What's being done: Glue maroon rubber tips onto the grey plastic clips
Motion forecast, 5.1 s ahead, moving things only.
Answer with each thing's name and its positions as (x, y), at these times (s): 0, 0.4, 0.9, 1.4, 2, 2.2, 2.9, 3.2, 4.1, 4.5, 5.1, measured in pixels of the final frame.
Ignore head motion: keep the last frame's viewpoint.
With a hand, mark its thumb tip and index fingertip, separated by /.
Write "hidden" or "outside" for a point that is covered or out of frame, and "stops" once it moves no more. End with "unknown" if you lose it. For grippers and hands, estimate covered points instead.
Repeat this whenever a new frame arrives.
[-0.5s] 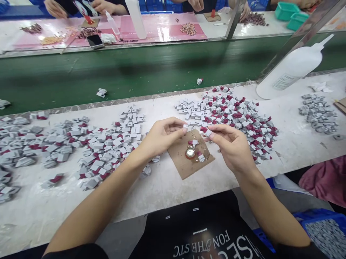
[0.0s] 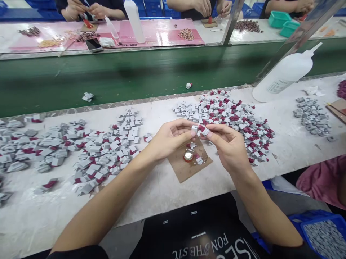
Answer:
grey clip with maroon tip: (204, 130) (202, 130) (196, 132) (173, 116) (143, 80) (154, 78) (140, 83) stops
small grey plastic piece: (195, 129) (194, 130) (192, 132) (179, 123) hidden hidden hidden hidden hidden hidden hidden
grey clip with maroon tip: (189, 86) (189, 86) (189, 86) (189, 86) (156, 86) (203, 71) (203, 88) (197, 84) (235, 95) (234, 114) (203, 131)
grey clip with maroon tip: hidden hidden hidden (234, 76) (234, 76) (234, 76) (224, 81) hidden hidden hidden hidden
small grey plastic piece: hidden hidden hidden hidden hidden hidden hidden (138, 119) (169, 127) (181, 123) (191, 128)
left hand: (201, 132)/(200, 128) (201, 134)/(199, 130) (199, 138)/(196, 134) (185, 127)/(184, 124) (151, 89)/(146, 86) (160, 89)/(157, 86) (137, 121)/(138, 116) (140, 121)/(140, 118) (176, 128)/(172, 123) (191, 126)/(186, 123) (201, 132)/(193, 127)
right hand: (205, 132)/(206, 128) (203, 132)/(204, 129) (198, 136)/(199, 132) (183, 126)/(183, 122) (158, 87)/(156, 87) (200, 74)/(200, 74) (224, 86)/(226, 86) (192, 90)/(191, 88) (230, 97)/(233, 97) (233, 104)/(232, 107) (203, 133)/(208, 131)

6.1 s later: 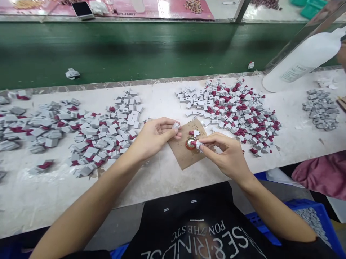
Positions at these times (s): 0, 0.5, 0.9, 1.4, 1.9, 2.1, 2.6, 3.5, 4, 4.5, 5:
grey clip with maroon tip: (197, 145) (196, 143) (212, 122) (211, 116) (215, 108) (210, 93) (176, 58) (138, 58) stops
small grey plastic piece: (176, 127) (179, 127) (189, 121) (197, 118) (198, 121) (197, 106) hidden hidden hidden hidden hidden
grey clip with maroon tip: (251, 65) (251, 65) (251, 65) (251, 65) (251, 65) (251, 65) (206, 62) (199, 138) (199, 140) (195, 142) (195, 142)
small grey plastic piece: hidden hidden hidden hidden hidden hidden hidden hidden (131, 101) (153, 111) (172, 121)
left hand: (185, 129)/(180, 126) (185, 129)/(183, 125) (196, 126)/(193, 121) (206, 123)/(202, 119) (206, 126)/(202, 124) (203, 109)/(199, 109) (177, 69)/(175, 68) (147, 121)/(150, 119) (137, 102)/(138, 98) (152, 101)/(150, 101) (173, 124)/(177, 121)
right hand: (199, 145)/(197, 143) (198, 144)/(196, 145) (212, 126)/(212, 121) (211, 120)/(210, 117) (205, 124)/(202, 120) (202, 108)/(199, 105) (204, 68)/(200, 68) (206, 141)/(201, 141) (206, 142)/(202, 143) (200, 145)/(196, 147) (199, 145)/(193, 146)

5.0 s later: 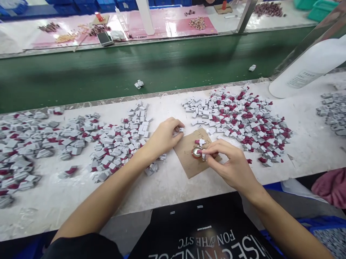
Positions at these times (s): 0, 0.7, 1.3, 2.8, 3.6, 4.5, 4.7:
grey clip with maroon tip: (201, 153) (215, 140) (228, 139) (226, 131) (220, 124) (185, 101) (162, 83)
small grey plastic piece: (180, 129) (193, 124) hidden (194, 116) (203, 124) (179, 104) hidden
grey clip with maroon tip: (252, 68) (252, 68) (252, 68) (252, 68) (252, 68) (252, 68) (170, 71)
left hand: (180, 133)/(184, 129) (193, 127)/(192, 128) (198, 136)/(205, 137) (201, 122)/(197, 126) (212, 129)/(206, 125) (184, 108)/(183, 106) (162, 88)/(160, 88)
right hand: (205, 154)/(200, 155) (216, 140)/(217, 137) (230, 137)/(232, 135) (220, 132)/(221, 131) (214, 126)/(214, 125) (189, 102)/(187, 101) (173, 81)/(172, 76)

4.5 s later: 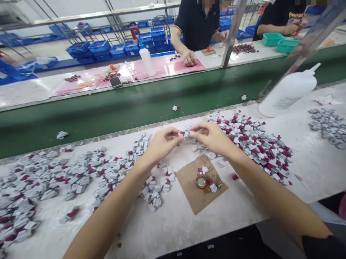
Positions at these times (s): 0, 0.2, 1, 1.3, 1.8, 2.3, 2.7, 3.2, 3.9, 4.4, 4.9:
grey clip with maroon tip: (185, 134) (163, 115) (46, 151) stops
grey clip with maroon tip: (175, 108) (171, 108) (207, 127) (208, 141) (212, 180) (207, 195) (200, 193) (198, 195) (204, 197) (219, 172) (214, 175)
small grey plastic piece: hidden hidden hidden hidden hidden hidden hidden hidden (168, 148) (207, 155) (207, 159)
left hand: (185, 138)/(183, 136) (165, 120)/(163, 120) (207, 123)/(206, 125) (212, 140)/(209, 137) (176, 162)/(178, 155) (163, 162)/(165, 159) (167, 163)/(167, 160) (147, 149)/(145, 148) (171, 151)/(168, 148) (216, 163)/(212, 154) (216, 167)/(213, 159)
right hand: (189, 132)/(187, 131) (174, 113)/(172, 108) (205, 132)/(201, 122) (209, 145)/(210, 135) (222, 175)/(218, 175) (217, 189)/(212, 189) (211, 187)/(204, 187) (211, 188)/(204, 188) (213, 184)/(206, 184) (223, 159)/(222, 155) (215, 163)/(214, 159)

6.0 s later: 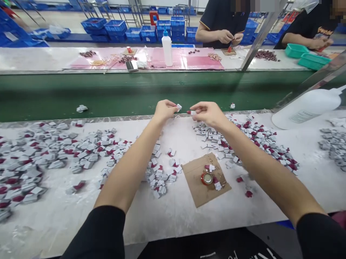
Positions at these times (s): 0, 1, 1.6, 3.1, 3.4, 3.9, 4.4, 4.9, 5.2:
grey clip with maroon tip: (178, 107) (101, 111) stops
grey clip with maroon tip: (192, 112) (219, 189) (217, 185) (226, 152) (226, 151) (225, 155) (220, 160) (158, 119) (146, 112)
small grey plastic piece: hidden (158, 126) (190, 149) (208, 150) (210, 150) (211, 150) (208, 154) hidden hidden
left hand: (179, 110)/(176, 107) (160, 128)/(159, 125) (194, 152)/(192, 144) (215, 157)/(213, 147) (213, 151)/(213, 148) (220, 156)/(212, 147) (219, 166)/(211, 155) (163, 124)/(158, 120) (150, 115)/(146, 113)
right hand: (192, 118)/(188, 112) (222, 187)/(218, 185) (219, 184)/(213, 183) (224, 150)/(220, 145) (224, 150)/(221, 146) (220, 152)/(217, 149) (214, 160)/(212, 155) (175, 120)/(169, 111) (151, 106)/(149, 111)

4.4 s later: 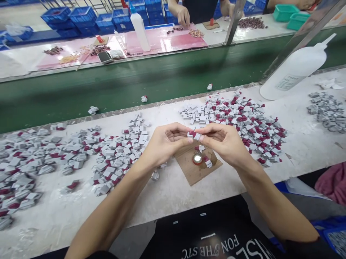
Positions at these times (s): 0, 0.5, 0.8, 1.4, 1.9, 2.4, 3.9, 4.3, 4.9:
grey clip with maroon tip: (196, 135) (131, 106) (121, 103) (135, 93) (122, 94) stops
grey clip with maroon tip: (144, 99) (144, 99) (168, 90) (203, 78) (239, 73) (255, 112) (213, 179) (217, 180) (211, 172)
left hand: (200, 144)/(194, 135) (140, 111)/(135, 108) (127, 105)/(123, 104) (135, 98)/(130, 95) (153, 104)/(149, 100) (178, 127)/(180, 120) (206, 176)/(216, 183) (215, 183)/(214, 175) (195, 176)/(198, 165)
right hand: (194, 139)/(194, 135) (157, 108)/(149, 99) (129, 97)/(129, 103) (202, 81)/(204, 79) (235, 80)/(235, 80) (253, 114)/(253, 117) (213, 184)/(209, 179) (220, 182)/(221, 181) (216, 173)/(213, 174)

